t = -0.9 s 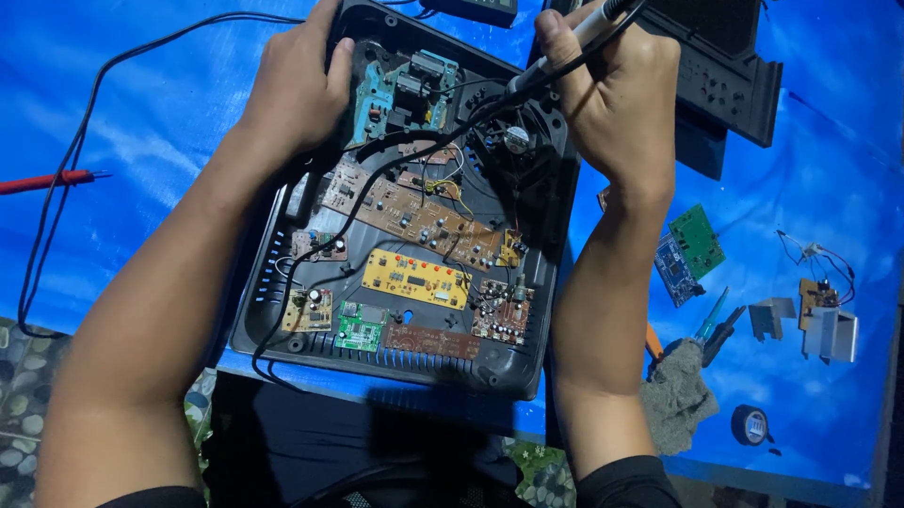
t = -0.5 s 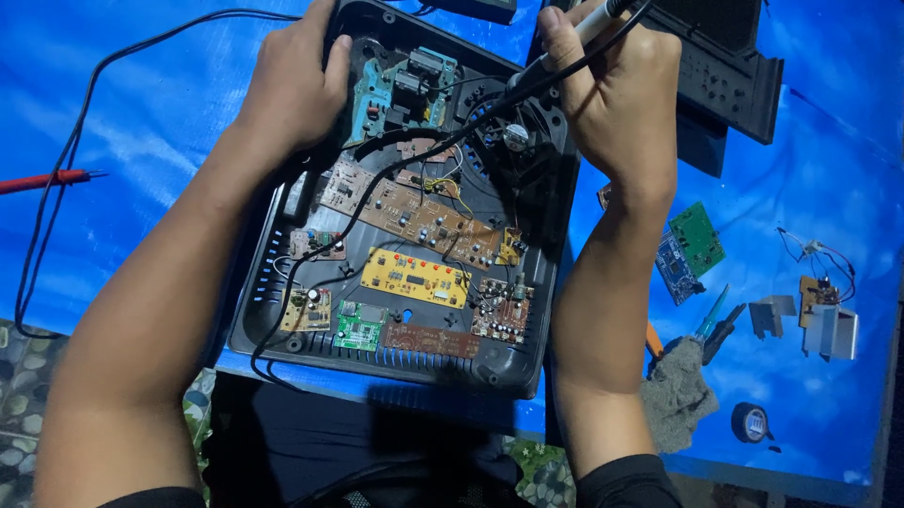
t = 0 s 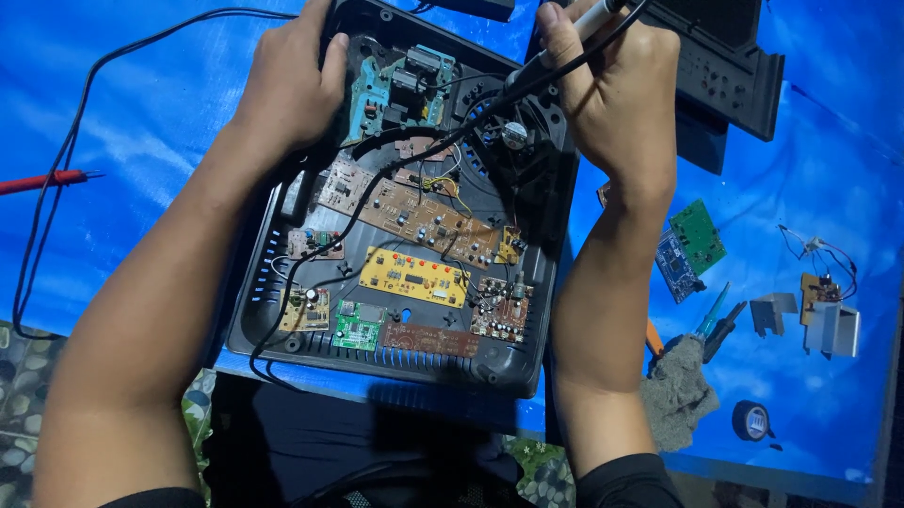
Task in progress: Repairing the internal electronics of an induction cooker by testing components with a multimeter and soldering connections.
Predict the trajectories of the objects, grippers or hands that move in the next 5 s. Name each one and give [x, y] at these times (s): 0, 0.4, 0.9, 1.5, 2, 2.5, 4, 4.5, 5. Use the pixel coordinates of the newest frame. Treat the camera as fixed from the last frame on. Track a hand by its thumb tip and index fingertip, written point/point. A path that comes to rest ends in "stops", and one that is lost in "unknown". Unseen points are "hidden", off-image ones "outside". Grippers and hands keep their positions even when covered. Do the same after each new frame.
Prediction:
soldering iron with black cord: [559, 49] [558, 50] [560, 53] [555, 58] [552, 62] [550, 67] [517, 82] [505, 85] [493, 91]
left hand: [336, 42]/outside [335, 42]/outside [334, 48]/[336, 20] [319, 24]/[310, 58] [325, 31]/[314, 57] [325, 37]/[315, 59] [330, 32]/[315, 74] stops
right hand: [547, 11]/[549, 46] [544, 14]/[550, 48] [546, 16]/[550, 49] [549, 21]/[558, 56] [553, 21]/[557, 49] [547, 27]/[550, 42] [491, 63]/[500, 76] [476, 67]/[491, 77] [461, 83]/[476, 87]

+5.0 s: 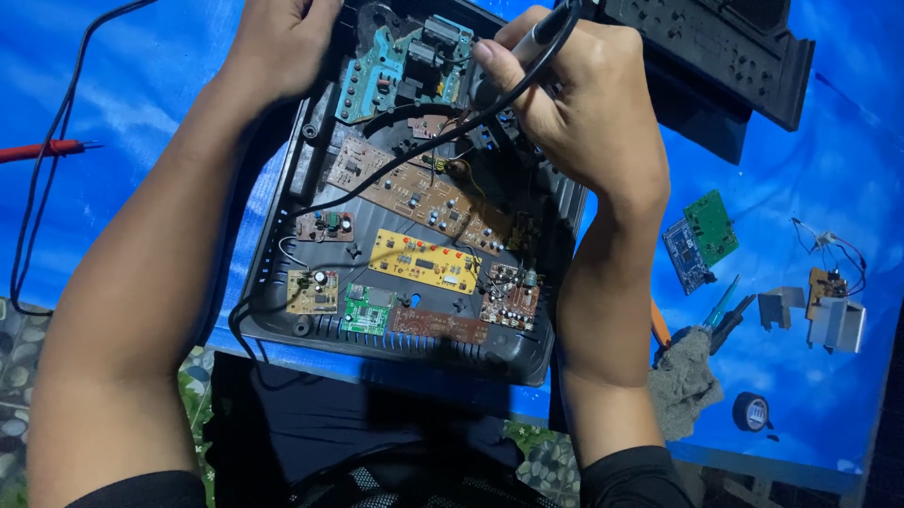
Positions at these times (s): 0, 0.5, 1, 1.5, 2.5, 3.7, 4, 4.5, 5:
soldering iron with black cord: [517, 58] [512, 62] [510, 62] [508, 63] [508, 64] [507, 69] [507, 69] [509, 74] [511, 76]
left hand: outside/[315, 40] outside/[314, 44] outside/[317, 44] outside/[316, 47] [328, 1]/[318, 52] [324, 10]/[317, 49] [322, 10]/[316, 50] [322, 13]/[317, 50] [317, 18]/[313, 62]
right hand: [483, 47]/[498, 53] [479, 54]/[494, 58] [477, 53]/[492, 58] [474, 58]/[491, 61] [473, 60]/[491, 61] [471, 64]/[488, 66] [471, 64]/[491, 66] [474, 67]/[492, 73] [476, 64]/[496, 73]

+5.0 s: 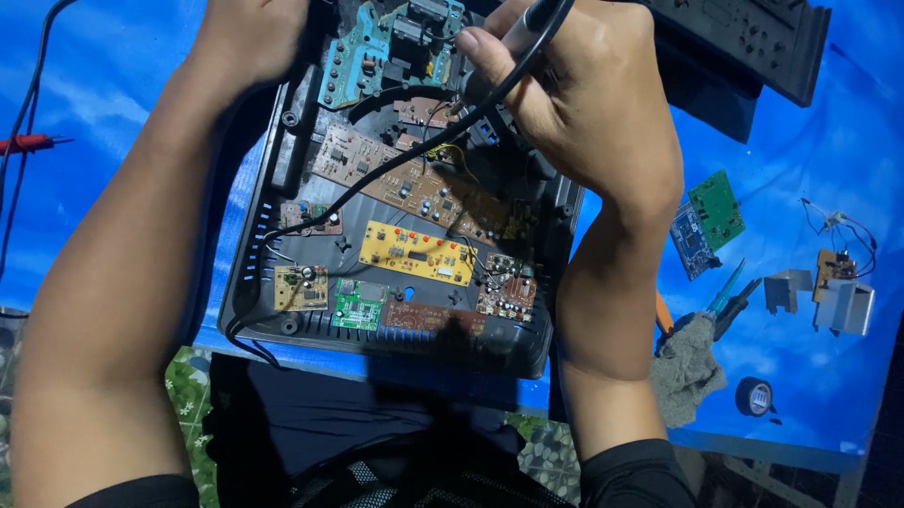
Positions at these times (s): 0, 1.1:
right hand: [467, 34]/[490, 44] [460, 50]/[482, 61]

